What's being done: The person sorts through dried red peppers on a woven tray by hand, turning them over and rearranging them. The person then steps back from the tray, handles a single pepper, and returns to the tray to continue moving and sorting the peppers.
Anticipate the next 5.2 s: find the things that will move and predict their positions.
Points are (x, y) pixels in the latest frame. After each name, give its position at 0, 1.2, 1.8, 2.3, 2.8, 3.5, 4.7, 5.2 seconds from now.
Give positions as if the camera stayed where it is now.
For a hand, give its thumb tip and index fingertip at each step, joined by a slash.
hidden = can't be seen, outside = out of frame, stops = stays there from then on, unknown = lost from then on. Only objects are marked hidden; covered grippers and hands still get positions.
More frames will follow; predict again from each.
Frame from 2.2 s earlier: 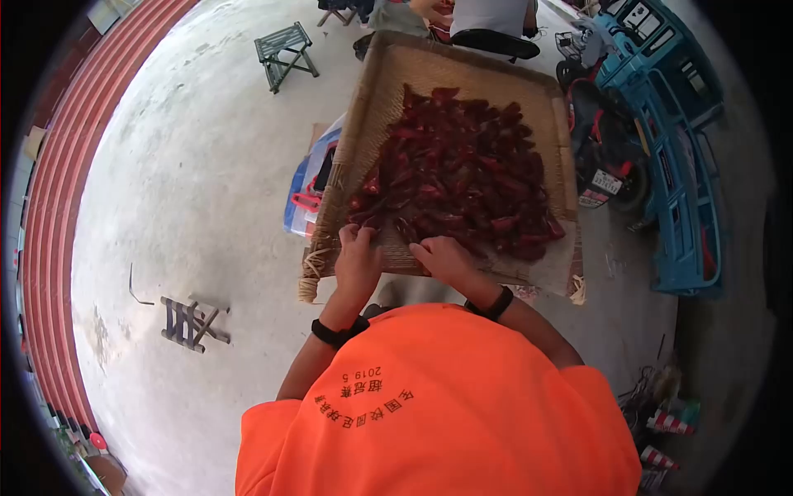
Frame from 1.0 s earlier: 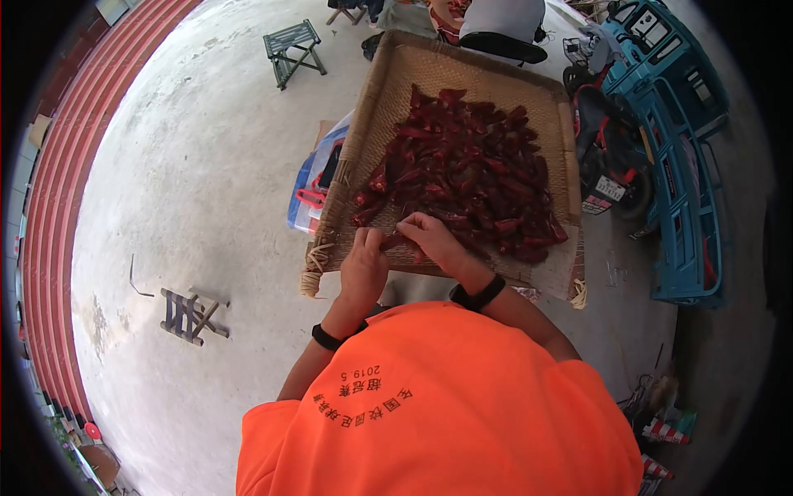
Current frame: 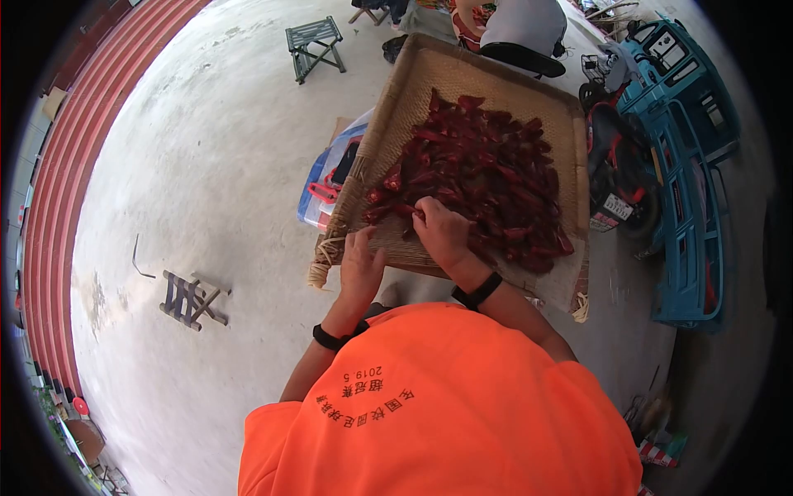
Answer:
dried red pepper: hidden hidden hidden hidden hidden (483, 255) (498, 257) (462, 246)
left hand: (379, 249)/(373, 228) (435, 262)/(450, 251) (436, 241)/(444, 232) (470, 255)/(470, 236) (472, 261)/(478, 236) (449, 267)/(455, 248) (486, 263)/(490, 256) (455, 250)/(456, 242)
right hand: (414, 217)/(420, 208) (484, 268)/(484, 263) (494, 267)/(497, 261) (482, 249)/(481, 248) (524, 245)/(522, 249) (567, 261)/(569, 255) (524, 261)/(521, 256) (521, 250)/(520, 246)

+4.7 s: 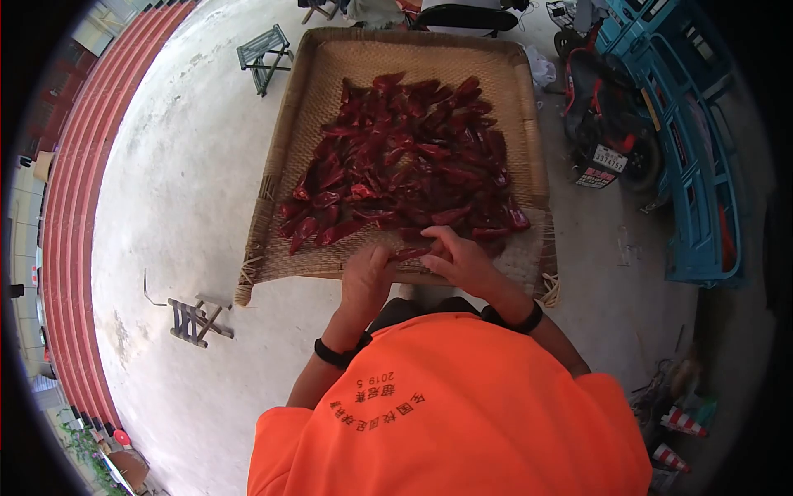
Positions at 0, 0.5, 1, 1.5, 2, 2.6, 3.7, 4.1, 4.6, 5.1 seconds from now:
dried red pepper: (410, 253) (376, 244) (396, 240) (417, 236) (419, 254) (416, 279) (380, 400) (329, 408) (298, 447) (242, 456)
left hand: (391, 263)/(391, 255) (360, 253)/(357, 244) (407, 240)/(408, 220) (401, 252)/(400, 241) (406, 254)/(410, 242) (406, 292)/(416, 276) (380, 414)/(378, 404) (326, 420)/(332, 408) (296, 457)/(298, 448) (236, 464)/(238, 457)
right hand: (430, 256)/(429, 250) (437, 240)/(437, 235) (465, 225)/(463, 219) (454, 231)/(454, 225) (432, 244)/(431, 244) (428, 277)/(427, 272) (380, 417)/(378, 408) (326, 421)/(326, 414) (290, 463)/(290, 454) (236, 462)/(238, 457)

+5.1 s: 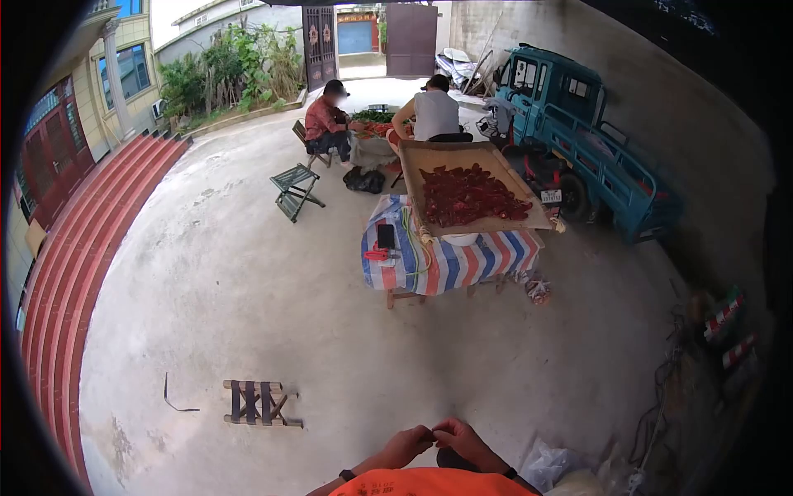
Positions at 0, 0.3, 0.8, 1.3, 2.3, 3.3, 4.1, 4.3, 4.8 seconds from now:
dried red pepper: (432, 435) (380, 482) outside outside hidden hidden hidden hidden hidden
left hand: (432, 444)/(428, 439) (382, 493)/(380, 486) outside outside unknown
right hand: (435, 433)/(433, 430) (387, 481)/(388, 475) outside outside unknown

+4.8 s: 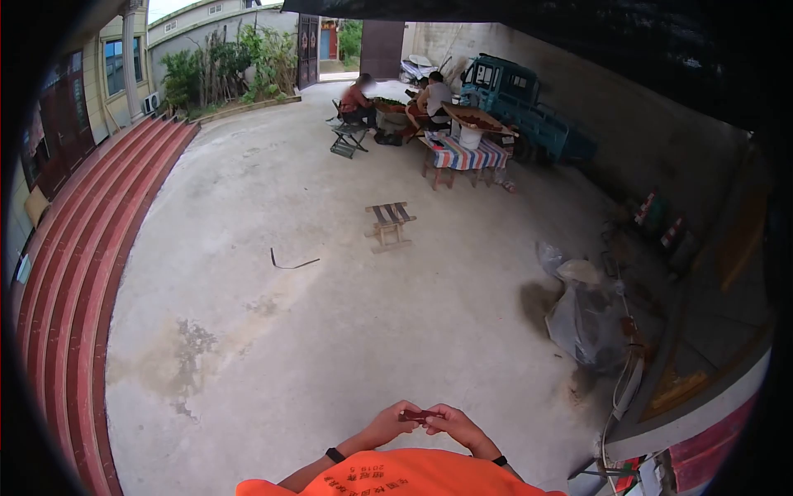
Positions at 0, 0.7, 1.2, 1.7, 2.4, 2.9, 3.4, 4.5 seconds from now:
dried red pepper: (419, 415) (438, 375) (451, 324) (479, 264) (485, 205) (475, 191) (483, 169) (489, 145)
left hand: (419, 424)/(418, 412) (441, 367)/(439, 376) (444, 322)/(444, 326) (483, 260)/(477, 264) (486, 203)/(485, 208) (476, 188)/(474, 189) (485, 165)/(483, 171) (488, 142)/(488, 146)
right hand: (427, 418)/(423, 416) (447, 380)/(442, 375) (455, 326)/(451, 324) (484, 262)/(479, 265) (490, 203)/(488, 205) (480, 191)/(478, 196) (485, 167)/(484, 170) (491, 146)/(489, 147)

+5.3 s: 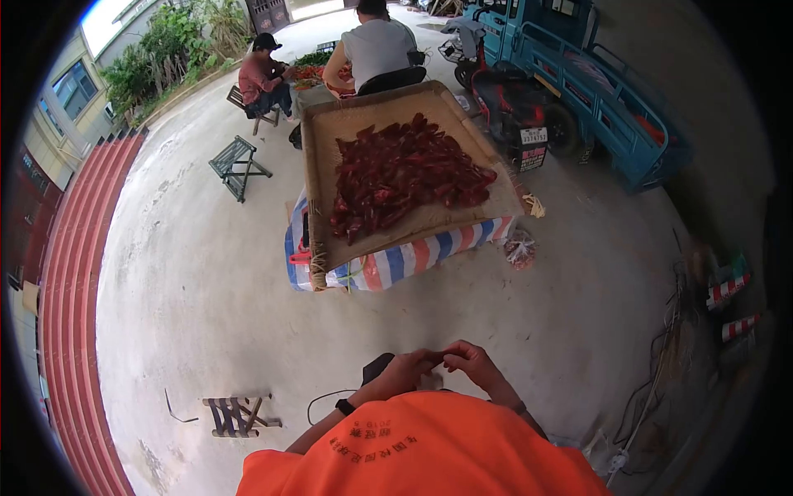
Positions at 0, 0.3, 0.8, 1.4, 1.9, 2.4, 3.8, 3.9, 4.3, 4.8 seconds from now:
dried red pepper: (440, 355) (456, 311) (427, 198) hidden hidden hidden hidden hidden hidden hidden
dried red pepper: hidden hidden hidden hidden hidden hidden hidden hidden (478, 182) (487, 198)
left hand: (435, 364)/(439, 358) (452, 311)/(456, 311) (424, 208)/(420, 193) (427, 210)/(423, 197) (417, 207)/(416, 194) (422, 195)/(421, 181) (438, 215)/(428, 198) (438, 214)/(429, 199) (462, 197)/(456, 187) (503, 190)/(498, 181)
right hand: (446, 358)/(442, 355) (466, 315)/(461, 310) (470, 206)/(466, 207) (454, 151)/(454, 143) (453, 155)/(454, 149) (454, 148)/(454, 142) (490, 171)/(490, 161) (488, 174)/(487, 160) (486, 174)/(487, 167) (503, 170)/(501, 171)

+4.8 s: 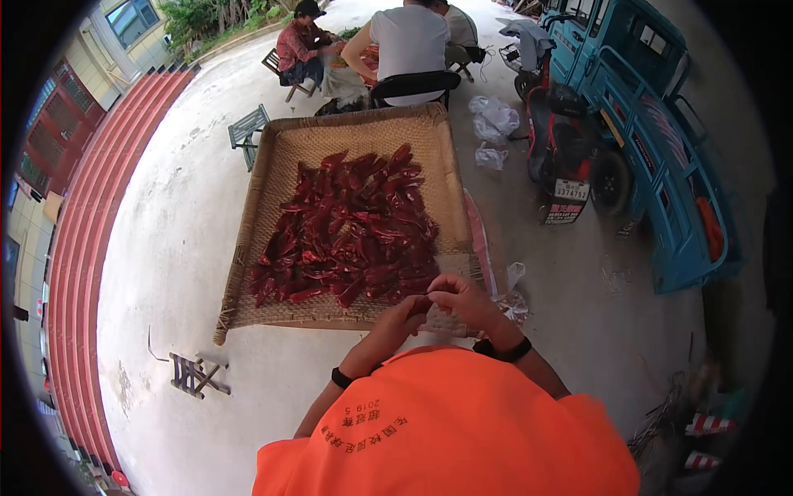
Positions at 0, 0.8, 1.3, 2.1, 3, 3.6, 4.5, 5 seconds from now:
dried red pepper: (423, 303) (420, 284) (414, 289) (414, 289) (400, 290) (408, 281) (391, 302) (393, 299)
left hand: (422, 319)/(428, 300) (411, 289)/(404, 265) (339, 256)/(336, 242) (340, 216)/(333, 202) (388, 294)/(386, 264) (346, 265)/(344, 246) (368, 305)/(375, 291) (374, 309)/(378, 303)
right hand: (432, 296)/(431, 294) (449, 288)/(446, 286) (429, 297)/(427, 282) (436, 281)/(440, 257) (393, 270)/(393, 266) (428, 274)/(426, 259) (404, 302)/(400, 295) (403, 294)/(402, 286)

